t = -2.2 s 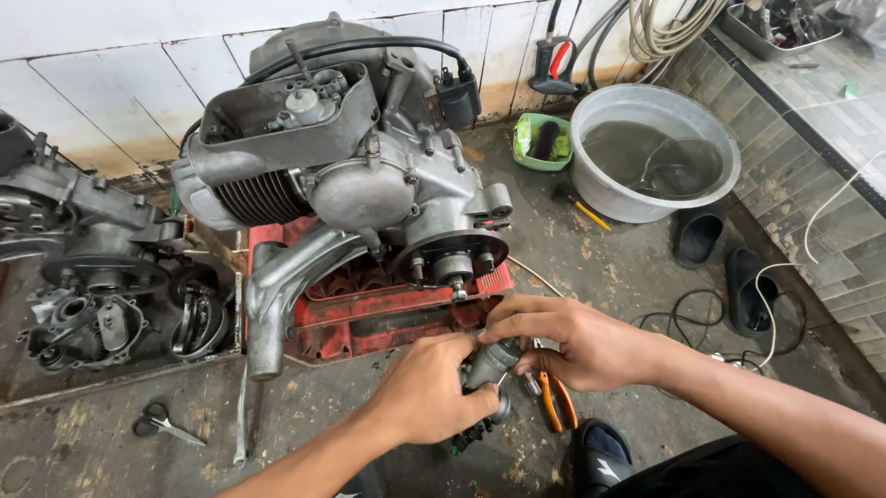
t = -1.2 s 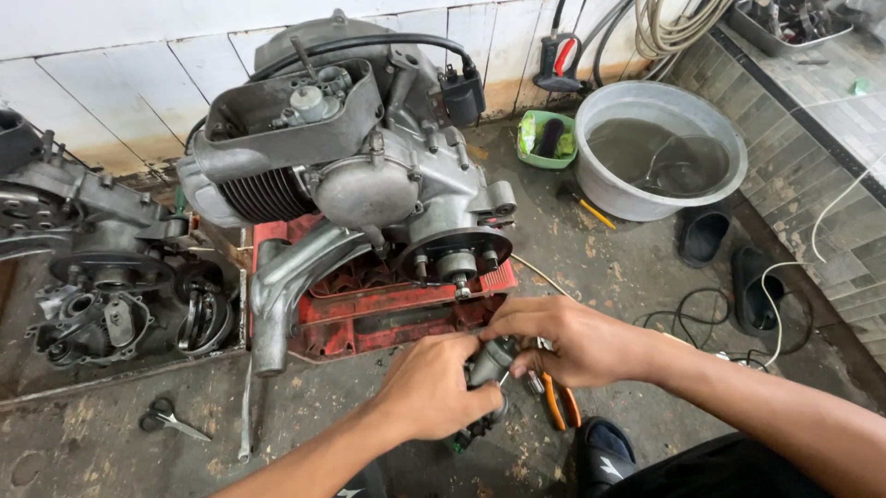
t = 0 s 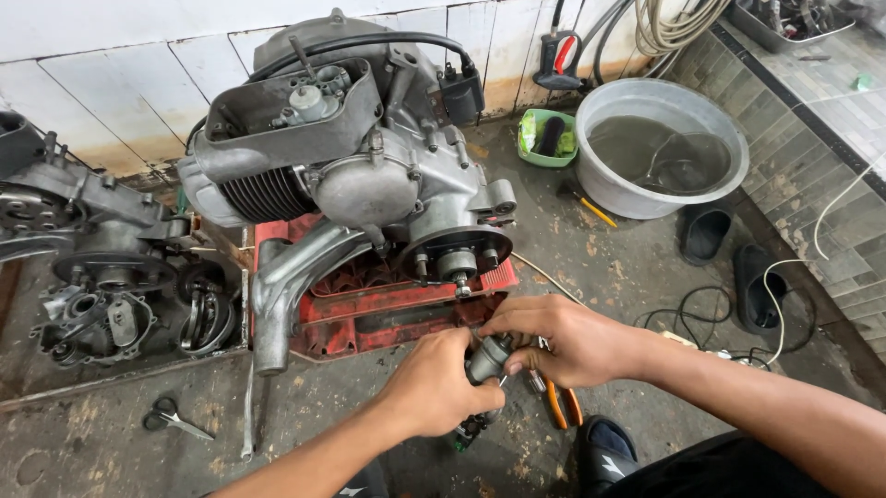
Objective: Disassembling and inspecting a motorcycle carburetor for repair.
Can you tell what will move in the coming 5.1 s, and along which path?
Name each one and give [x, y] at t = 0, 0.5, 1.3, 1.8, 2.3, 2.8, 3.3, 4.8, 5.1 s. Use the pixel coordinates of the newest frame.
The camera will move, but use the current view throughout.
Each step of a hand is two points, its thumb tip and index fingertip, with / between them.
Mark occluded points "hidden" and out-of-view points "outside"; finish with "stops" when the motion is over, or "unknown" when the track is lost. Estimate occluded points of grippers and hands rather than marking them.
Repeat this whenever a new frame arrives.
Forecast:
grey metal carburetor: [485, 369] [482, 367] [486, 379] [484, 377] [482, 371] [477, 363] [477, 361] [481, 354] [481, 351]
left hand: [489, 393]/[472, 372] [492, 386]/[466, 343] [489, 388]/[466, 346] [487, 389]/[463, 346] [489, 393]/[461, 344] [486, 390]/[466, 329] [492, 375]/[465, 322] [502, 367]/[479, 320] [500, 366]/[473, 331]
right hand: [514, 369]/[488, 341] [516, 366]/[494, 345] [525, 372]/[487, 343] [519, 374]/[489, 341] [514, 379]/[488, 339] [499, 360]/[494, 348] [486, 342]/[507, 354] [494, 332]/[520, 362] [499, 350]/[495, 340]

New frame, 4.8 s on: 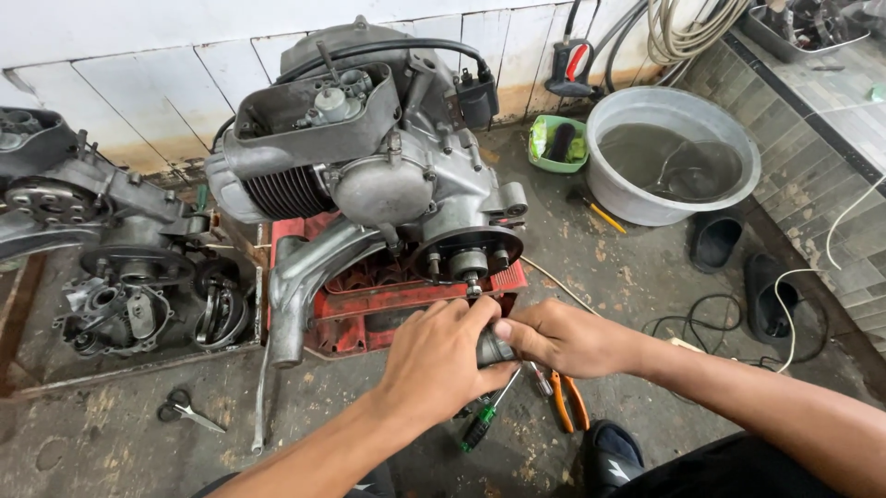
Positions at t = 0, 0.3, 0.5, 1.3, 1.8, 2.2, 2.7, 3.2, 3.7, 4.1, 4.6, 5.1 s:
grey metal carburetor: [489, 354] [489, 351] [489, 350] [495, 343] [501, 347] [498, 343] [504, 326] [509, 324] stops
left hand: [510, 368]/[487, 320] [508, 366]/[481, 331] [505, 358]/[479, 329] [510, 358]/[493, 315] [519, 357]/[498, 317] [509, 359]/[492, 299] [504, 334]/[486, 294] [519, 323]/[497, 296] [518, 330]/[493, 301] [502, 337]/[489, 294] [503, 337]/[484, 295] [512, 330]/[482, 294]
right hand: [503, 332]/[527, 363] [507, 349]/[503, 340] [514, 355]/[509, 346] [510, 347]/[503, 337] [508, 327]/[537, 350] [514, 331]/[529, 340] [537, 280]/[506, 285] [524, 285]/[499, 266] [530, 284]/[501, 284] [539, 326]/[501, 290] [529, 333]/[512, 295] [511, 326]/[520, 288]

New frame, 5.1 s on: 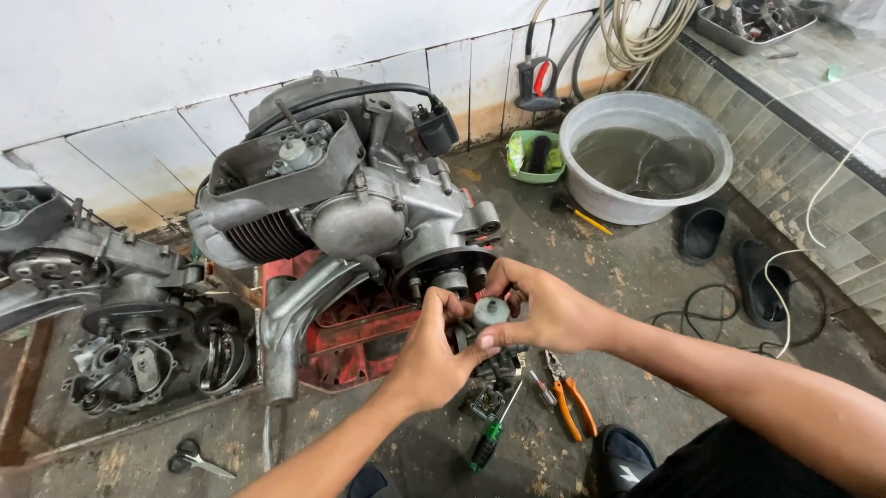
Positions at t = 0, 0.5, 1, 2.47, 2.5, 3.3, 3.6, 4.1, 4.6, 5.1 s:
grey metal carburetor: [490, 336] [489, 336] [488, 339] [488, 340] [488, 340] [489, 341] [484, 337] [463, 333] [468, 340] [472, 343]
left hand: [492, 345]/[460, 313] [487, 348]/[460, 314] [486, 352]/[459, 318] [488, 349]/[459, 318] [489, 350]/[460, 319] [487, 350]/[459, 316] [483, 353]/[457, 313] [437, 292]/[470, 311] [463, 313]/[470, 308] [470, 317]/[473, 311]
right hand: [488, 341]/[494, 303] [491, 328]/[470, 288] [498, 332]/[468, 312] [482, 337]/[484, 300] [483, 336]/[476, 296] [477, 334]/[491, 302] [498, 339]/[475, 315] [504, 327]/[478, 293] [502, 322]/[488, 302] [503, 326]/[494, 315]

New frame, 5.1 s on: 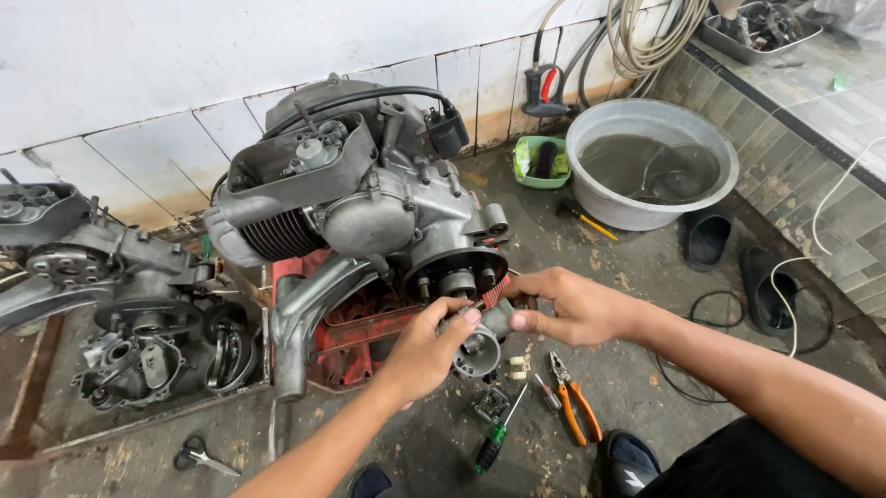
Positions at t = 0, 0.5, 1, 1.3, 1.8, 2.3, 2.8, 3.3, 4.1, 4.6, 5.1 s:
grey metal carburetor: [480, 340] [478, 341] [482, 344] [483, 341] [487, 315] [489, 316] [489, 315] [489, 316] [489, 314] [483, 314] [482, 312]
right hand: [512, 324]/[503, 313] [507, 323]/[505, 313] [505, 308]/[517, 313] [500, 301]/[513, 309] [505, 327]/[480, 265] [499, 329]/[481, 269] [501, 321]/[490, 273] [492, 335]/[491, 274] [496, 332]/[488, 271] [494, 324]/[484, 269] [489, 320]/[480, 264]

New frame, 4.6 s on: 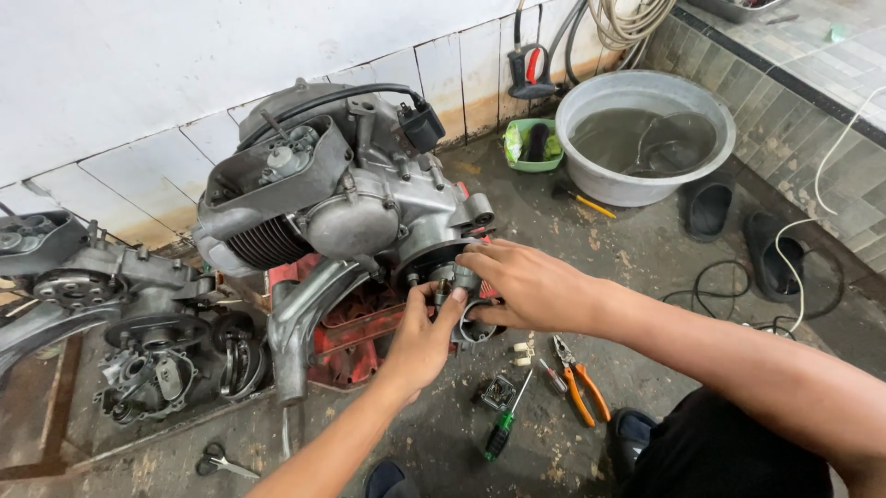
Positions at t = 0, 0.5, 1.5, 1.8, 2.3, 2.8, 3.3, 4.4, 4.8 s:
left hand: [472, 292]/[458, 293] [472, 292]/[458, 292] [470, 296]/[443, 287] [475, 299]/[441, 285] [478, 301]/[440, 284] [473, 296]/[439, 286] [460, 283]/[448, 299] [469, 293]/[463, 293] [464, 294]/[459, 293]
right hand: [479, 315]/[466, 261] [476, 311]/[463, 256] [479, 301]/[459, 250] [480, 305]/[454, 250] [480, 301]/[455, 246] [481, 305]/[454, 242] [472, 305]/[449, 250] [486, 327]/[468, 258] [483, 323]/[466, 254]

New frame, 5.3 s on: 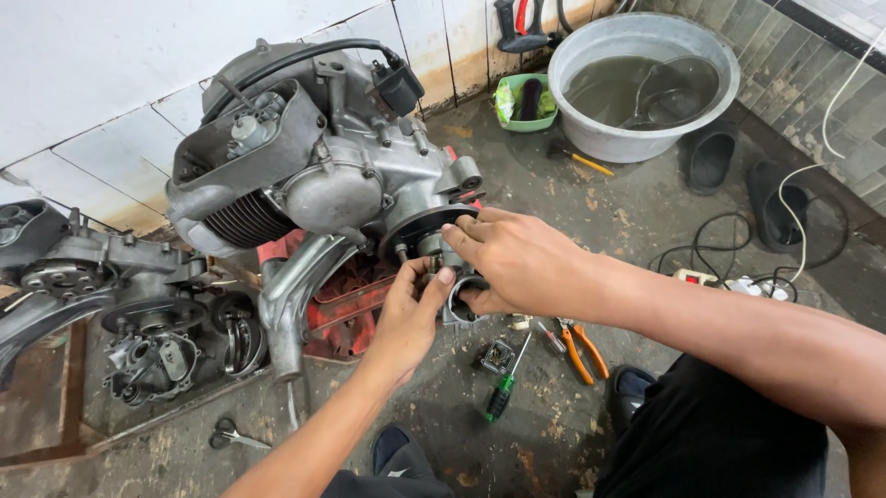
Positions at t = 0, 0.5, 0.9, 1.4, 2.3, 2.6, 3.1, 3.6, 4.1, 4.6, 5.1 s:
left hand: [451, 269]/[450, 267] [450, 271]/[447, 270] [446, 261]/[455, 281] [447, 251]/[459, 290] [452, 255]/[457, 290] [454, 258]/[456, 292] [455, 259]/[455, 295] [458, 266]/[452, 291] [469, 304]/[436, 272] [477, 314]/[441, 278] [477, 316]/[441, 280]
right hand: [470, 293]/[447, 226] [470, 294]/[448, 228] [475, 288]/[476, 260] [482, 271]/[467, 267] [489, 277]/[462, 257] [485, 273]/[460, 256] [490, 279]/[468, 262] [494, 286]/[468, 253] [482, 294]/[457, 219] [481, 282]/[462, 224] [478, 296]/[458, 224]

